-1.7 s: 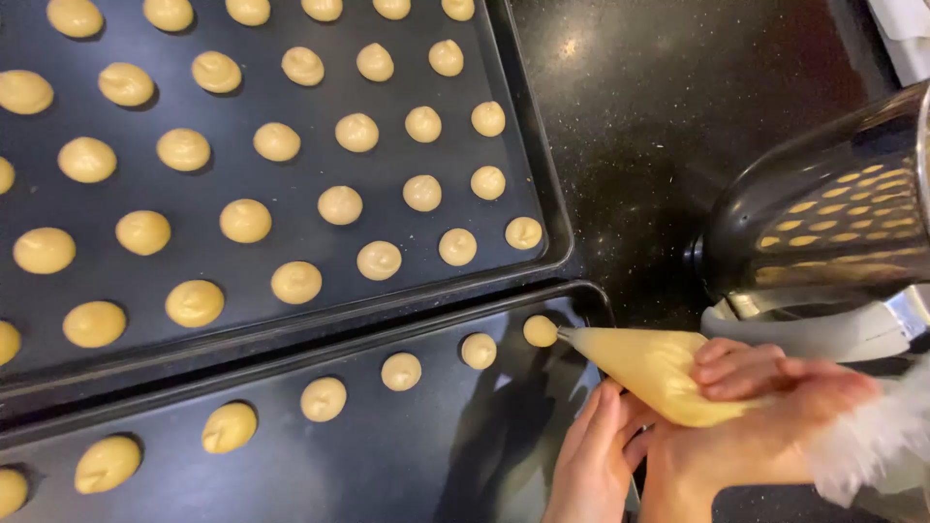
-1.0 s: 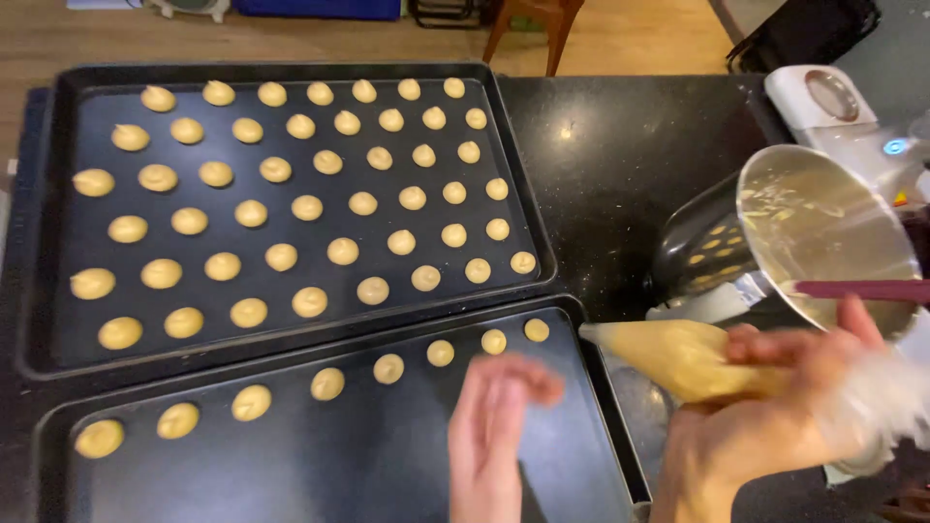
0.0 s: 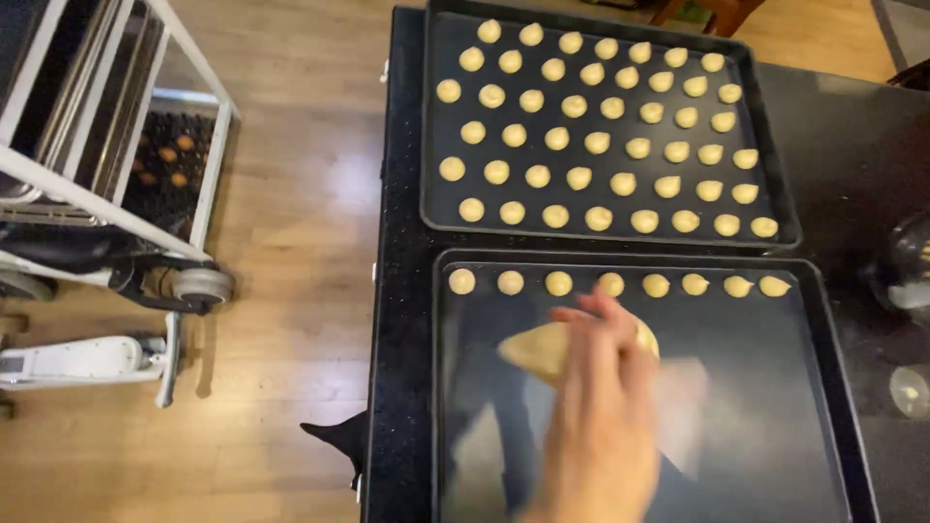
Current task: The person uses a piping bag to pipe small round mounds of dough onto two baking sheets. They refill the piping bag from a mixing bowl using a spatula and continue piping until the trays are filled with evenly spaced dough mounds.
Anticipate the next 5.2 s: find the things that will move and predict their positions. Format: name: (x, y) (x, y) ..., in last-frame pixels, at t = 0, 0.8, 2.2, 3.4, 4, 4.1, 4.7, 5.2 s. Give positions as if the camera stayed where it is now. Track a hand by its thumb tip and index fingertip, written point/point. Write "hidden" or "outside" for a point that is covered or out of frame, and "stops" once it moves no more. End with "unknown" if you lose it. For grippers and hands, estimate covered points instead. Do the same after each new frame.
clear piping bag with yellow dough: (559, 353) (555, 343) (556, 332) (625, 353) (627, 334) (627, 334) (676, 342) (675, 351)
left hand: (670, 398)/(672, 371) (514, 348)/(556, 336) (516, 349)/(547, 323) (581, 356)/(621, 344) (583, 344)/(611, 321) (589, 344)/(618, 327) (643, 348)/(666, 336) (632, 353)/(667, 346)
right hand: (589, 326)/(622, 267) (597, 316)/(560, 342) (608, 305)/(572, 331) (693, 335)/(640, 356) (705, 309)/(662, 329) (704, 312)/(659, 334) (767, 331)/(713, 332) (757, 334)/(706, 350)

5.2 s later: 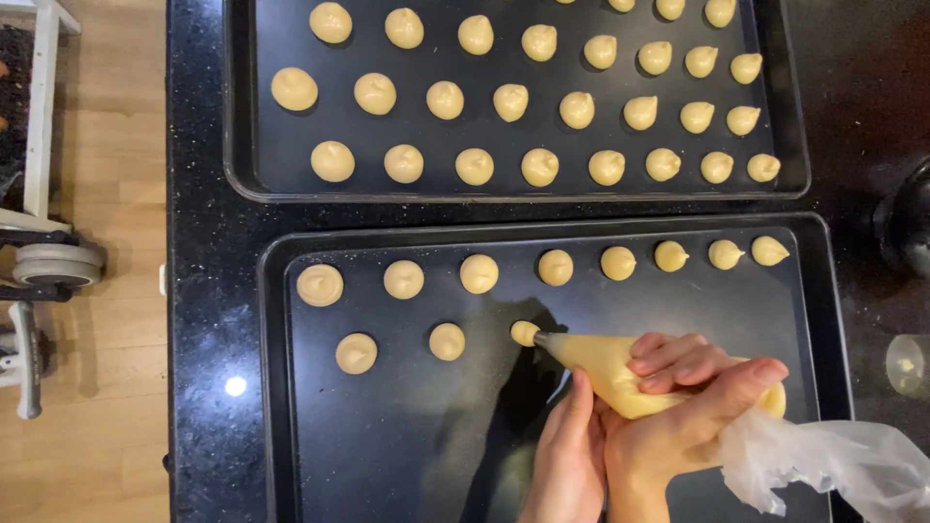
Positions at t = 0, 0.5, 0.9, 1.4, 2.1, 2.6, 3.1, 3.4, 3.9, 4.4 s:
clear piping bag with yellow dough: (639, 378) (643, 372) (654, 359) (728, 359) (725, 365) (737, 341) (814, 342) (768, 349) (779, 350) (787, 325)
left hand: (578, 371)/(627, 351) (583, 373)/(631, 342) (610, 381)/(633, 341) (661, 361)/(692, 334) (656, 366)/(690, 349) (678, 363)/(696, 328) (758, 340)/(782, 316) (707, 345)/(751, 341) (712, 347)/(756, 346) (750, 343)/(757, 316)
right hand: (782, 380)/(688, 387) (790, 354)/(697, 371) (789, 334)/(698, 354) (903, 367)/(793, 354) (891, 360)/(783, 362) (892, 320)/(796, 324) outside/(898, 334) outside/(834, 336) outside/(846, 341) outside/(849, 308)

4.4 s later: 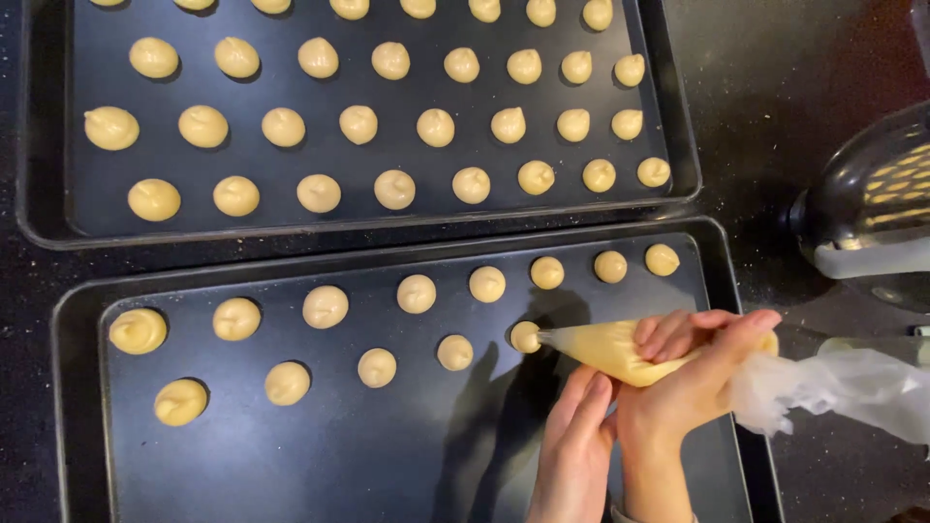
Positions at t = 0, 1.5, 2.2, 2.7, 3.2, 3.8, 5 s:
clear piping bag with yellow dough: (642, 353) (758, 362) (695, 353) (702, 356) (700, 347) (714, 322) (754, 334)
left hand: (602, 376)/(628, 340) outside/(925, 405) (638, 356)/(676, 348) (645, 360)/(687, 357) (643, 357)/(677, 342) (655, 362)/(682, 335) (725, 362)/(730, 334)
right hand: (781, 323)/(701, 333) (822, 316)/(770, 342) (773, 335)/(698, 361) (793, 344)/(717, 363) (790, 323)/(717, 349) (786, 267)/(731, 311) (844, 305)/(777, 337)

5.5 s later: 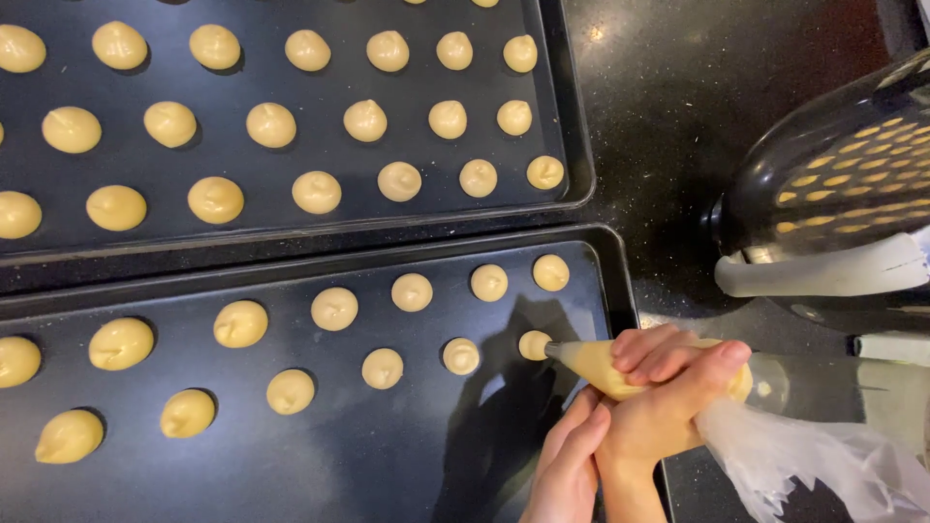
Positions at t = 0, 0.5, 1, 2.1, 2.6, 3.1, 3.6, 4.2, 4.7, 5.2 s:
clear piping bag with yellow dough: (634, 372) (634, 367) (668, 378) (532, 340) (515, 394) (581, 363) (432, 495) outside outside outside
left hand: (605, 407)/(630, 362) (595, 403)/(612, 350) (598, 418)/(615, 366) (497, 425)/(531, 369) (493, 445)/(537, 383) (497, 420)/(541, 388) outside/(391, 470) outside outside outside
right hand: (744, 352)/(662, 389) (733, 311)/(666, 355) (804, 365)/(706, 388) (601, 296)/(542, 338) (545, 371)/(514, 407) (682, 327)/(622, 336) (548, 441)/(498, 459) outside outside outside

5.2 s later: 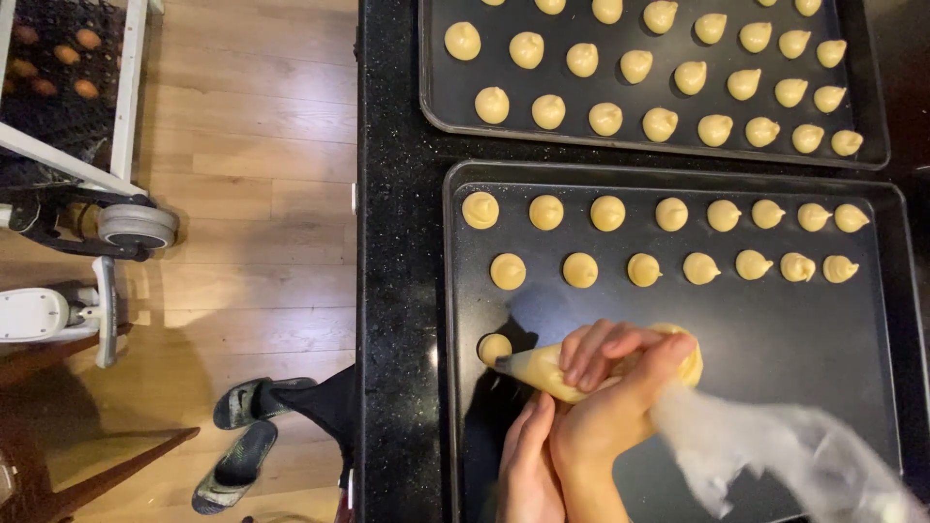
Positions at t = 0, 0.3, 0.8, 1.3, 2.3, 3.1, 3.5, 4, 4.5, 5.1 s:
clear piping bag with yellow dough: (589, 369) (605, 352) (670, 365) (676, 370) (731, 356) (744, 360) (748, 361) (751, 345) outside outside
left hand: (548, 395)/(573, 362) (560, 405)/(582, 352) (616, 405)/(633, 366) (619, 405)/(641, 371) (624, 418)/(639, 368) (687, 404)/(695, 367) (680, 409)/(691, 368) (666, 404)/(674, 363) (644, 420)/(657, 453) outside
right hand: (692, 345)/(611, 358) (705, 321)/(633, 335) (801, 361)/(714, 352) (789, 364)/(706, 357) (861, 351)/(767, 336) (864, 367)/(774, 346) (863, 362)/(769, 346) (880, 328)/(796, 315) outside outside

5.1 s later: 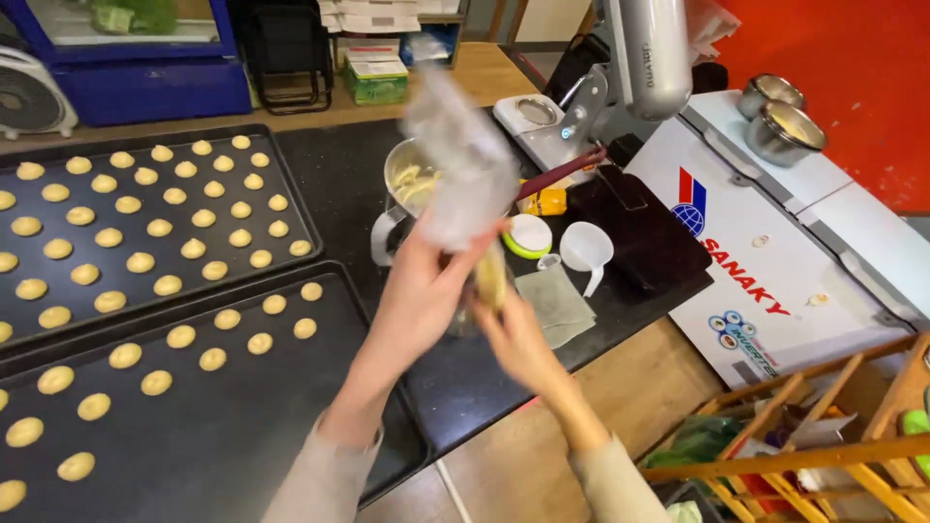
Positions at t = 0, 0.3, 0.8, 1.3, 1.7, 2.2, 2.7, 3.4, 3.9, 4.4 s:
clear piping bag with yellow dough: (477, 232) (490, 229) (516, 253) (496, 285) (475, 331) (491, 306) stops
steel mixing bowl with grey handle: (411, 182) (411, 182) (411, 182) (411, 182) (411, 182) (442, 203) (458, 126) (552, 87) (583, 30) (631, 55)
spatula with dark red handle: (549, 177) (549, 177) (549, 177) (549, 177) (549, 177) (503, 205) (538, 87) outside (578, 54) (603, 26)
left hand: (478, 231)/(485, 248) (497, 221)/(483, 210) (486, 265)/(476, 260) (426, 295)/(440, 294) (426, 321)/(439, 324) (372, 203)/(373, 192) (392, 140)/(377, 98) (537, 50)/outside (575, 146)/(523, 2) (638, 130)/outside
right hand: (473, 302)/(468, 303) (482, 263)/(481, 249) (561, 219)/(556, 235) (519, 257)/(536, 275) (514, 315)/(518, 333) (508, 197)/(525, 183) (601, 99)/(620, 87) outside (675, 68)/(699, 46) outside

